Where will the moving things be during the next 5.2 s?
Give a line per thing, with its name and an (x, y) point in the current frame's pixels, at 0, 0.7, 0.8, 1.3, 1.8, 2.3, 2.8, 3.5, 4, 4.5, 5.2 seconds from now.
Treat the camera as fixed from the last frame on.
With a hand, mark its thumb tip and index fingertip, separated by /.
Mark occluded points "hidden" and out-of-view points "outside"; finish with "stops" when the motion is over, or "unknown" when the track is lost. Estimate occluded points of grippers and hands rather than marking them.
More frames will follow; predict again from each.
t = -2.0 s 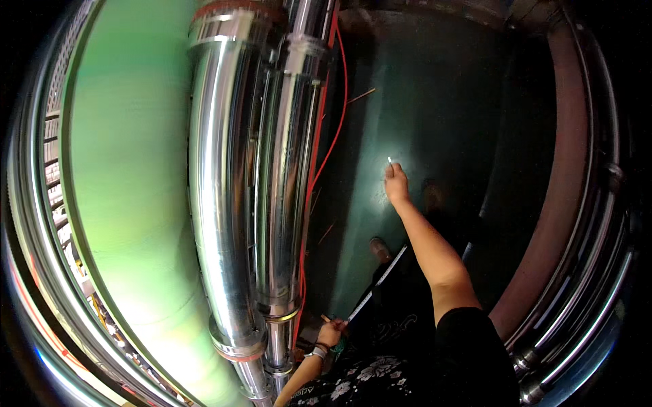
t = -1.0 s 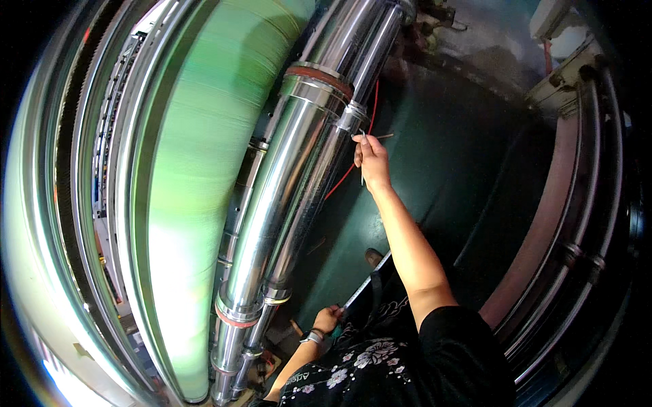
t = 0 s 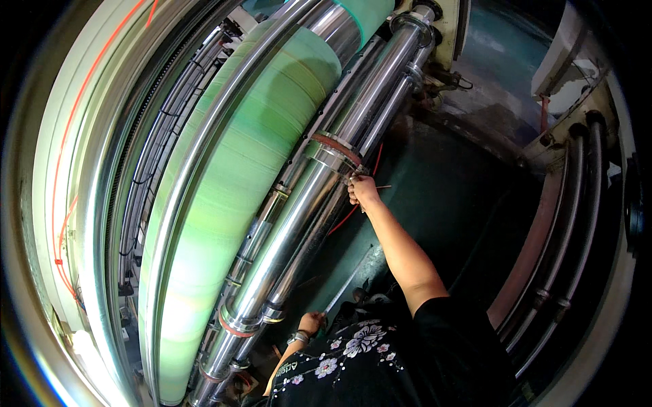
metal hex key: (360, 193) (356, 194) (357, 195) (346, 194) (352, 189) (325, 211) (368, 198) (367, 196) stops
teal tape measure: (321, 325) (331, 324) (334, 322) (321, 333) (308, 340) (302, 328) (301, 333) (299, 339) stops
left hand: (324, 314)/(322, 320) (335, 316)/(332, 321) (337, 315)/(335, 322) (324, 326)/(322, 331) (311, 340)/(309, 343) (303, 330)/(301, 331) (306, 326)/(303, 332) (304, 329)/(303, 336) (306, 324)/(305, 331) stops
right hand: (351, 174)/(350, 181) (350, 173)/(350, 177) (347, 175)/(348, 178) (348, 178)/(343, 183) (352, 187)/(344, 198) (325, 214)/(320, 226) (371, 195)/(365, 200) (367, 196)/(362, 201) (364, 194)/(357, 199) (367, 191)/(363, 196) (367, 190)/(366, 194)

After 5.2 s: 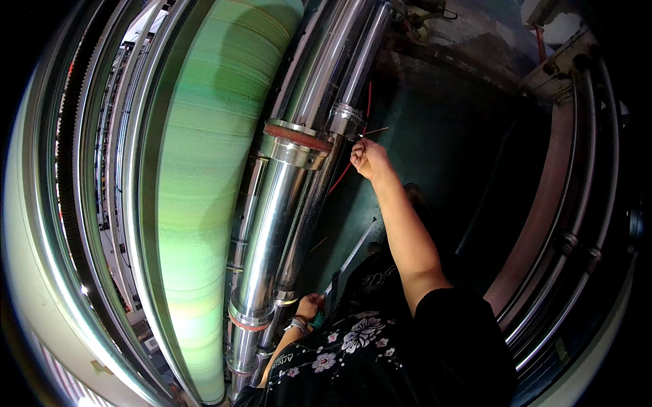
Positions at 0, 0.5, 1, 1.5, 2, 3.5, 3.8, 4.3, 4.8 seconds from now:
metal hex key: (360, 142) (359, 144) (359, 143) (361, 141) hidden (335, 197) (336, 199) (348, 169) (389, 151)
teal tape measure: (319, 315) (322, 315) (325, 315) (337, 305) (336, 301) (345, 323) (342, 345) (318, 338) (303, 280)
small steel shaft collar: (345, 121) (345, 121) (345, 121) (345, 121) (346, 120) (330, 171) (330, 171) (327, 169) (320, 182)
left hand: (323, 296)/(323, 302) (326, 297)/(325, 303) (329, 296)/(328, 302) (337, 293)/(337, 299) (337, 294)/(337, 300) (340, 309)/(343, 315) (336, 329)/(340, 334) (313, 324)/(314, 328) (302, 274)/(300, 276)
right hand: (362, 138)/(362, 143) (360, 141)/(361, 144) (360, 139)/(356, 142) (358, 138)/(354, 140) (356, 143)/(358, 143) (329, 201)/(330, 205) (330, 203)/(332, 206) (350, 170)/(352, 170) (379, 151)/(378, 156)

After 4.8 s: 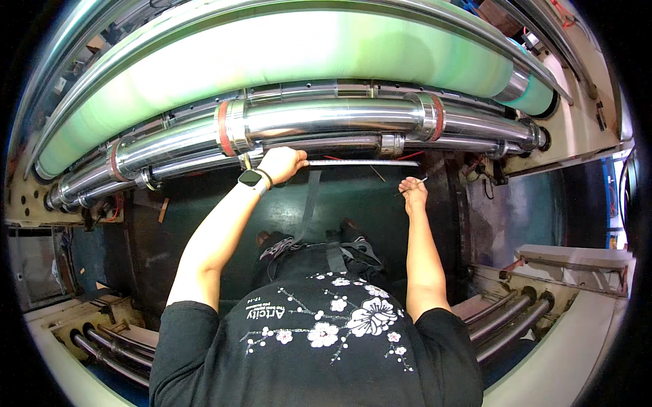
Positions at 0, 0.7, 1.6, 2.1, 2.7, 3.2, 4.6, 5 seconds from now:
metal hex key: (416, 184) (413, 161) (413, 155) (397, 172) (391, 173) (385, 173) (388, 174) (399, 168)
teal tape measure: (297, 166) (280, 165) (241, 177) (241, 174) (237, 176) (223, 179) (220, 175) (216, 177)
left hand: (307, 162)/(299, 161) (290, 159)/(282, 160) (251, 160)/(246, 157) (253, 159)/(246, 158) (248, 161)/(244, 158) (236, 161)/(237, 162) (240, 158)/(234, 168) (238, 158)/(230, 171)
right hand: (412, 177)/(406, 178) (412, 150)/(410, 147) (413, 144)/(411, 148) (413, 152)/(399, 158) (409, 153)/(398, 154) (402, 150)/(389, 153) (405, 151)/(392, 151) (408, 147)/(405, 151)

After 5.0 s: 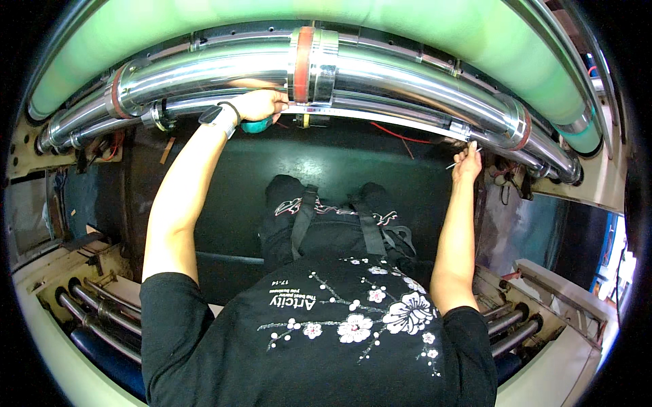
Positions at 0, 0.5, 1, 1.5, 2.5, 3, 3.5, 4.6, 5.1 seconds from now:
metal hex key: (458, 161) (466, 151) (465, 153) (461, 157) (460, 158) (440, 166) (438, 166) (439, 161) (439, 160)
teal tape measure: (256, 124) (253, 131) (262, 128) (280, 126) stops
left hand: (291, 105)/(276, 119) (282, 134)/(284, 118) (272, 135)/(277, 114) (293, 124)/(298, 108) (307, 108)/(299, 105) (304, 108)/(299, 102) (310, 109)/(302, 101) stops
right hand: (473, 142)/(468, 144) (471, 135)/(471, 140) (470, 139)/(469, 142) (471, 139)/(469, 142) (473, 139)/(469, 142) (468, 148)/(449, 145) (468, 148)/(446, 145) (470, 146)/(448, 144) (470, 147)/(450, 142)

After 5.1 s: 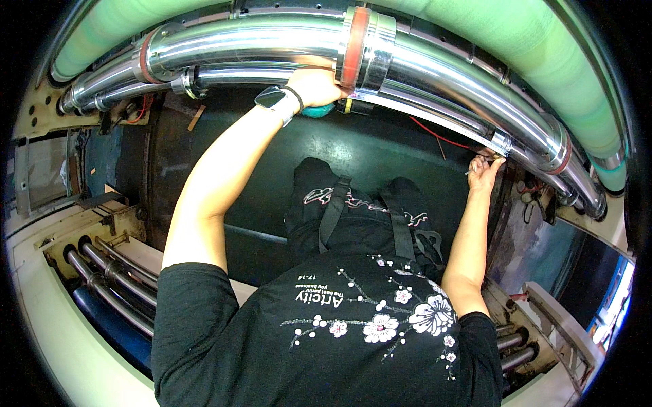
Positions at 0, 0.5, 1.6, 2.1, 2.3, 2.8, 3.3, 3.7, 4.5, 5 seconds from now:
metal hex key: (474, 168) (473, 168) (473, 168) (474, 168) (474, 169) (495, 185) (501, 168) (506, 166) (494, 176) (511, 169)
teal tape measure: (318, 109) (316, 109) (317, 110) (318, 110) (318, 109) (314, 109) (317, 110) (323, 109) (322, 112) (321, 126)
left hand: (353, 93)/(346, 85) (352, 93)/(345, 84) (351, 93)/(345, 84) (351, 92)/(346, 84) (350, 93)/(345, 85) (348, 92)/(340, 86) (352, 93)/(340, 87) (354, 92)/(343, 86) (351, 94)/(343, 87) (348, 127)/(320, 121)
right hand: (506, 160)/(487, 151) (505, 160)/(485, 151) (507, 159)/(487, 149) (504, 160)/(488, 152) (504, 160)/(487, 150) (515, 163)/(506, 163) (506, 150)/(507, 153) (510, 151)/(511, 159) (514, 162)/(505, 159) (509, 172)/(506, 166)

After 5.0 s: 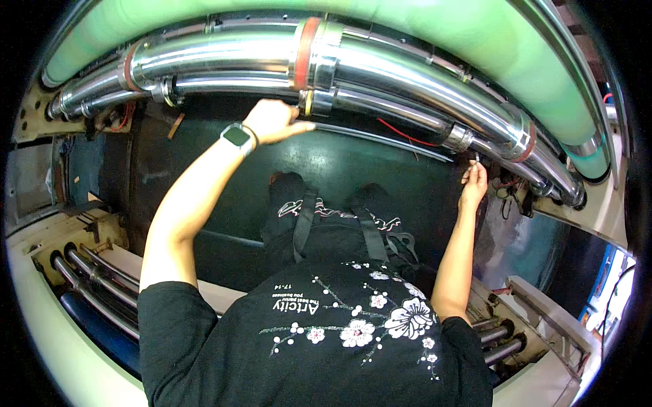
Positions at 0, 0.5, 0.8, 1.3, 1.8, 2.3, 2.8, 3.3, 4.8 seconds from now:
metal hex key: (476, 163) (454, 151) (454, 146) (465, 146) (430, 141) (416, 126) (426, 132) (431, 151) (453, 148)
teal tape measure: (285, 128) (252, 185) (236, 213) (239, 202) (237, 186) (219, 190) (234, 182) (244, 187) (266, 183)
left hand: (310, 128)/(285, 124) (273, 159)/(256, 170) (250, 184)/(237, 196) (254, 176)/(242, 185) (260, 163)/(244, 169) (243, 165)/(227, 173) (266, 164)/(246, 168) (276, 174)/(255, 176) (301, 175)/(278, 172)
right hand: (474, 165)/(471, 161) (458, 154)/(457, 152) (454, 150)/(453, 148) (451, 145)/(464, 154) (431, 139)/(410, 140) (419, 124)/(409, 115) (420, 128)/(416, 122) (433, 162)/(426, 161) (455, 151)/(454, 154)

